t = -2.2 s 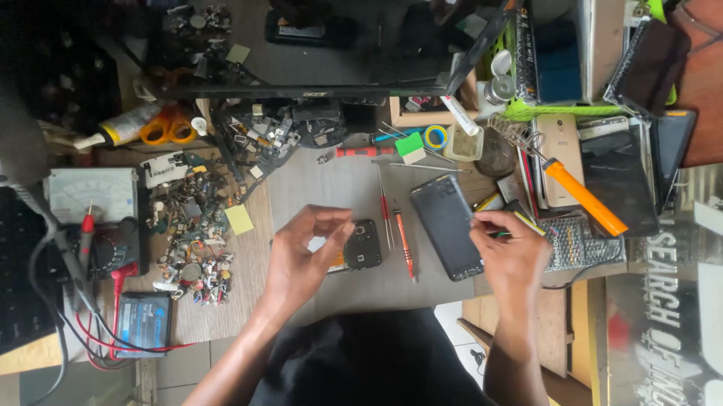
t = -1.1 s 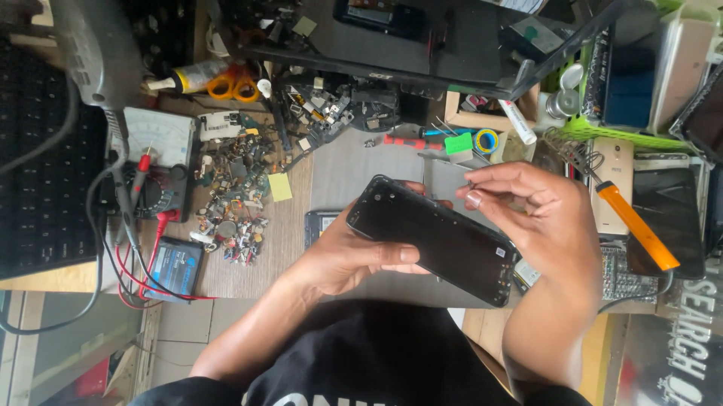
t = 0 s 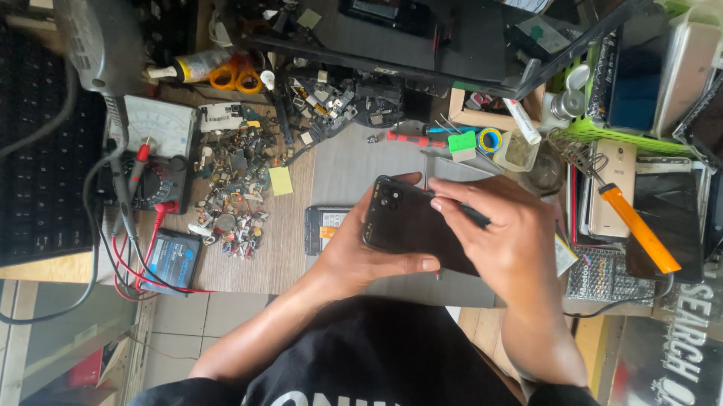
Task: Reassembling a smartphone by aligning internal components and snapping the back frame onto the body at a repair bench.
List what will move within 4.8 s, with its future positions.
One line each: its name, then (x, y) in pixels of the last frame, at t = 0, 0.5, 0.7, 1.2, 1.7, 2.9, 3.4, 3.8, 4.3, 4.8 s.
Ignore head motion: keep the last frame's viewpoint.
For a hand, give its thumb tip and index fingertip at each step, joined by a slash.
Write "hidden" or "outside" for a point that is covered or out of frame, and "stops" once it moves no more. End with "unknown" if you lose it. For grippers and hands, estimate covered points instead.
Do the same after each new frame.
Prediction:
black phone back cover: (427, 228) (413, 227) (413, 228) (413, 236) (411, 237) (412, 243) (435, 255) (449, 258) (446, 262) (434, 254)
left hand: (432, 267)/(418, 182) (432, 266)/(417, 181) (430, 265)/(421, 188) (402, 215)/(396, 209) (400, 214)/(394, 202) (394, 211)/(397, 206) (396, 232)/(409, 209) (398, 243)/(420, 211) (403, 241)/(422, 212) (399, 232)/(413, 196)
right hand: (436, 203)/(434, 181) (432, 195)/(435, 173) (433, 195)/(437, 173) (424, 203)/(431, 183) (417, 213)/(435, 185) (411, 211)/(413, 199) (420, 221)/(421, 214) (428, 220)/(428, 217) (429, 216)/(433, 220) (422, 209)/(434, 210)

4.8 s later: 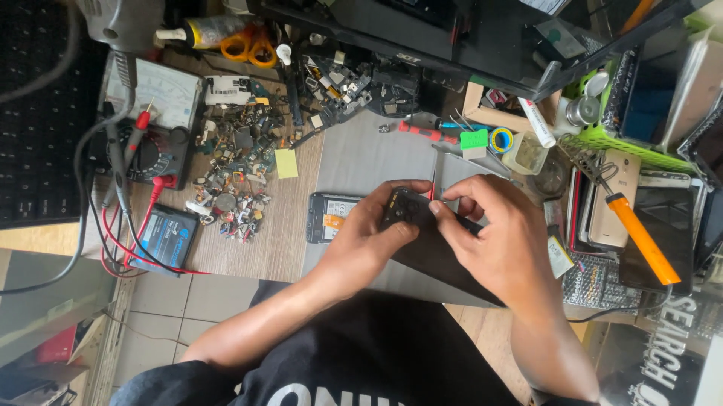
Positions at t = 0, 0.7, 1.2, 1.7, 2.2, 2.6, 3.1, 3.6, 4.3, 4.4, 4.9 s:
black phone back cover: (437, 250) (425, 226) (391, 231) (405, 235) (412, 236) (409, 236) (408, 234) (402, 227) (416, 239) stops
left hand: (414, 226)/(430, 190) (415, 249)/(410, 165) (373, 258)/(377, 172) (390, 269)/(394, 170) (392, 267)/(396, 172) (391, 267)/(392, 171) (395, 271)/(392, 172) (407, 280)/(387, 180) (409, 288)/(399, 188) stops
right hand: (437, 203)/(451, 206) (457, 184)/(461, 167) (453, 200)/(452, 190) (429, 193)/(441, 192) (465, 211)/(481, 189) (457, 210)/(475, 189) (442, 208)/(445, 180) (433, 197)/(420, 169) (427, 217)/(428, 159) (427, 219)/(428, 161) (426, 221)/(429, 180)

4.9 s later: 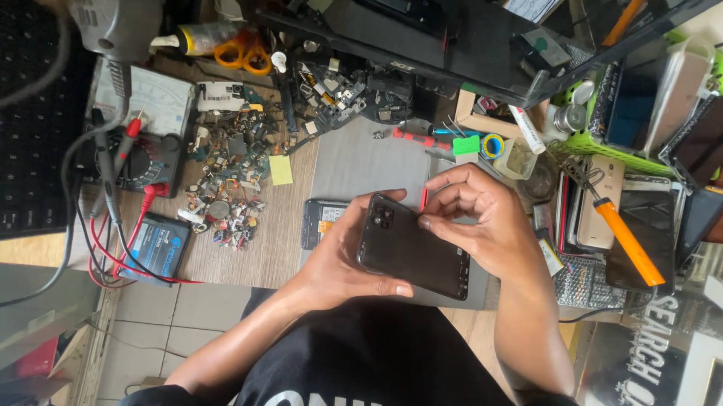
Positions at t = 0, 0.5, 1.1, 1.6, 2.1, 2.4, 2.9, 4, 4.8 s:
black phone back cover: (412, 248) (413, 251) (406, 245) (402, 240) (400, 245) (396, 241) (355, 225) (302, 202) (324, 201)
orange-red precision screwdriver: (441, 216) (441, 216) (441, 216) (441, 216) (441, 216) (441, 216) (441, 216) (441, 216) (493, 229)
red-handled metal blade tool: (425, 195) (425, 195) (425, 195) (425, 195) (425, 195) (425, 195) (425, 195) (425, 195) (443, 194)
left hand: (407, 295)/(399, 194) (407, 300)/(401, 196) (407, 290)/(397, 195) (400, 279)/(392, 189) (397, 279)/(395, 191) (395, 271)/(389, 189) (343, 255)/(331, 171) (281, 228)/(279, 164) (307, 225)/(304, 176)
right hand: (424, 228)/(426, 187) (425, 225)/(427, 217) (424, 216)/(423, 205) (428, 227)/(414, 217) (422, 229)/(406, 215) (414, 222)/(396, 210) (470, 182)/(459, 168) (451, 199)/(445, 188) (467, 194)/(462, 187)

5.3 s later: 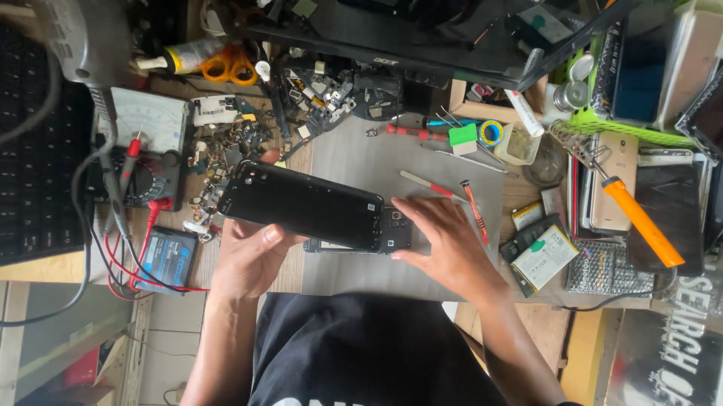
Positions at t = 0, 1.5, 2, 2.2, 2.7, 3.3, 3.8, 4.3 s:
black phone back cover: (302, 205) (309, 225) (316, 225) (324, 223) (328, 225) (365, 243) (365, 249) (360, 245)
smartphone body: (386, 231) (421, 205) (452, 183) (463, 185) (473, 180) (425, 219) (382, 232) (366, 238)
left hand: (283, 228)/(281, 179) (292, 256)/(287, 169) (297, 249)/(295, 170) (307, 249)/(306, 170) (311, 249)/(309, 169) (362, 265)/(359, 193) (365, 270)/(366, 210) (362, 267)/(363, 207)
right hand: (395, 255)/(389, 200) (422, 230)/(443, 191) (472, 204)/(481, 169) (474, 204)/(480, 168) (481, 202)/(486, 171) (445, 248)/(438, 211) (407, 254)/(400, 228) (398, 257)/(393, 231)

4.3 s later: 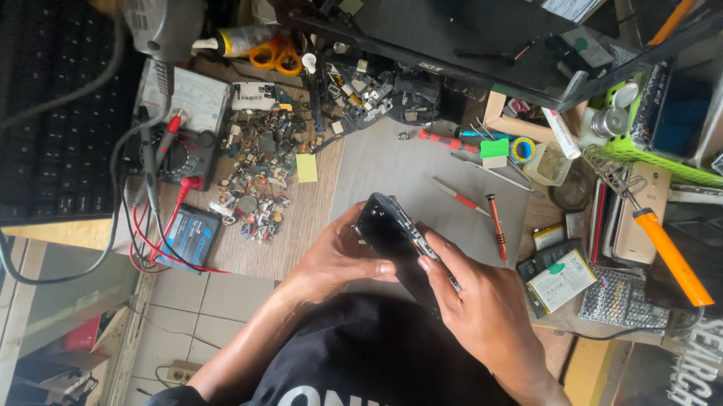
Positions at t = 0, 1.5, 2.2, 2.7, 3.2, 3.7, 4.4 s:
black phone back cover: (390, 246) (376, 251) (379, 295) hidden hidden hidden hidden
smartphone body: (418, 240) (401, 261) (395, 271) (401, 286) (394, 294) (391, 293) (410, 276)
left hand: (392, 268)/(395, 208) (385, 273)/(397, 223) (381, 270)/(396, 246) (372, 288)/(398, 254) (384, 273)/(389, 281) (380, 267)/(377, 283) (381, 254)/(391, 259)
right hand: (427, 263)/(424, 236) (412, 289)/(405, 257) (398, 308)/(391, 280) (397, 317)/(387, 274) (393, 325)/(386, 287) (391, 329)/(381, 284) (409, 262)/(406, 260)

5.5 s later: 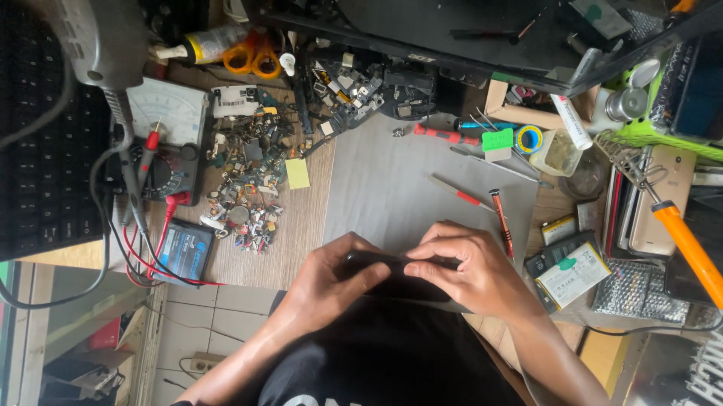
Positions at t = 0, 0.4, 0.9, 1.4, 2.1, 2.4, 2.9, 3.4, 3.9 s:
black phone back cover: hidden hidden hidden hidden hidden (404, 267) (457, 266) (445, 261) (459, 239)
smartphone body: (401, 281) (392, 260) (385, 252) (382, 245) (389, 232) (406, 244) (458, 259) (445, 257) (449, 229)
left hand: (385, 267)/(381, 265) (374, 260)/(375, 245) (363, 252)/(361, 236) (360, 240)/(356, 227) (360, 210)/(359, 208) (386, 206)/(400, 216) (441, 293)/(452, 254) (450, 279)/(458, 246) (427, 252)/(432, 235)
right hand: (407, 273)/(403, 259) (429, 262)/(424, 243) (430, 256)/(429, 229) (444, 237)/(441, 235) (480, 203)/(451, 184) (466, 255)/(465, 228) (466, 269)/(483, 228) (463, 261)/(469, 247) (496, 249)/(503, 199)

